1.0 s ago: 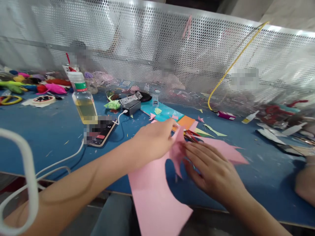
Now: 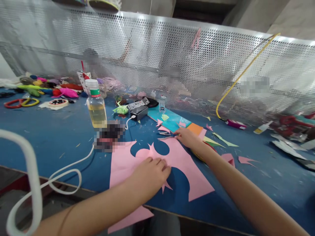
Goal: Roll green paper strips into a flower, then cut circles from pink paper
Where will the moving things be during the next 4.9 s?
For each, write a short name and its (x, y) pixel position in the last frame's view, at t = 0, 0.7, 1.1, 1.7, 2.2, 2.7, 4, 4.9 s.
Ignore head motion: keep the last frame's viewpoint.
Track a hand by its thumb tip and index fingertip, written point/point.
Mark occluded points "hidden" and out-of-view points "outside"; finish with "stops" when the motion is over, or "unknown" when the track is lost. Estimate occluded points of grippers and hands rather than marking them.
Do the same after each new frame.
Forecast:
pink paper sheet with circular cutouts: (158, 157) (154, 163) (152, 166) (152, 166) (152, 167) (153, 166) (152, 167) (150, 166)
metal drawing compass: (167, 134) (165, 144) (159, 152) (154, 158) (152, 152) (162, 152) (169, 157) (152, 163)
left hand: (162, 174)/(169, 168) (168, 203)/(161, 180) (172, 214)/(161, 182) (176, 222)/(168, 184) (178, 218)/(170, 187) (177, 218)/(170, 188) (176, 213)/(169, 186) (177, 219)/(171, 188)
right hand: (172, 134)/(173, 133) (178, 132)/(176, 136) (172, 139)/(169, 146) (160, 144)/(157, 145) (157, 139)/(155, 142) (164, 139)/(165, 145) (175, 151)/(177, 154) (146, 145)/(159, 149)

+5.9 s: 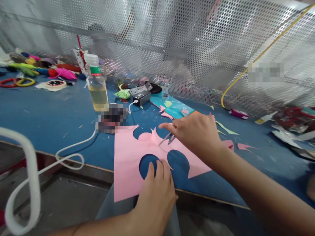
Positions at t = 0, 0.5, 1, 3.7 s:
pink paper sheet with circular cutouts: (154, 149) (155, 146) (162, 142) (186, 136)
metal drawing compass: (168, 138) (192, 108) (177, 114) hidden
scissors with red and yellow handles: (204, 132) (204, 132) (204, 132) (209, 180)
left hand: (174, 190)/(170, 168) (176, 188)/(170, 167) (166, 152)/(158, 148) (186, 118)/(174, 99)
right hand: (160, 125)/(180, 131) (207, 91)/(208, 109) (183, 111)/(184, 111) (185, 197)/(177, 191)

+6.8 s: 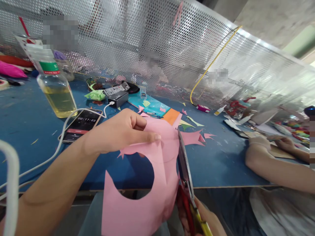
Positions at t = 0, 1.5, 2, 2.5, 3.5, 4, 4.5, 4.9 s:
pink paper sheet with circular cutouts: (160, 170) (156, 180) (156, 180) (156, 181) (148, 180) (145, 182) (151, 154) (152, 147)
scissors with red and yellow handles: (187, 187) hidden hidden (188, 190) hidden hidden (190, 141) (176, 110)
left hand: (158, 137)/(132, 137) (158, 147)/(130, 138) (158, 149)/(131, 139) (157, 147)/(130, 139) (151, 149)/(128, 143) (150, 153)/(127, 141) (150, 135)/(135, 128) (148, 134)/(142, 125)

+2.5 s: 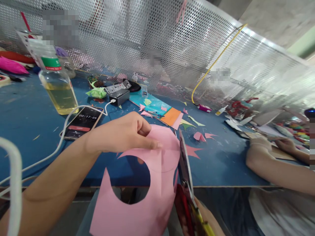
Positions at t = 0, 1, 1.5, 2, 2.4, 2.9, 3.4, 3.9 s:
pink paper sheet with circular cutouts: (158, 178) (150, 178) (147, 179) (153, 152) (153, 146) (144, 147) (138, 146) (141, 128)
scissors with red and yellow handles: (188, 189) hidden hidden (192, 140) (178, 108) (169, 119) (170, 119) (177, 123)
left hand: (160, 145)/(133, 136) (154, 147)/(130, 141) (152, 151)/(129, 139) (151, 133)/(137, 126) (150, 133)/(144, 123) (141, 131)/(137, 131) (142, 127)/(134, 128) (141, 100)/(127, 108)

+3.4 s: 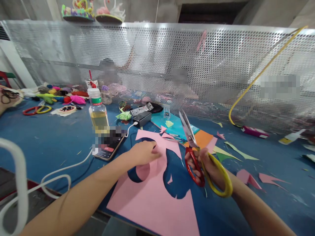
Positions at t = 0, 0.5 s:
pink paper sheet with circular cutouts: (156, 174) (157, 157)
scissors with red and yellow handles: (194, 148) (203, 156)
left hand: (161, 152)/(153, 152) (158, 128)/(145, 135)
right hand: (203, 146)/(187, 157) (222, 171)/(193, 164)

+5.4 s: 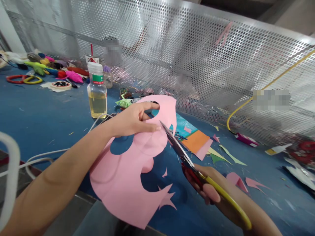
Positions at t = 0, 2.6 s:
pink paper sheet with circular cutouts: (138, 151) (142, 159)
left hand: (161, 128)/(159, 108) (166, 147)/(171, 121)

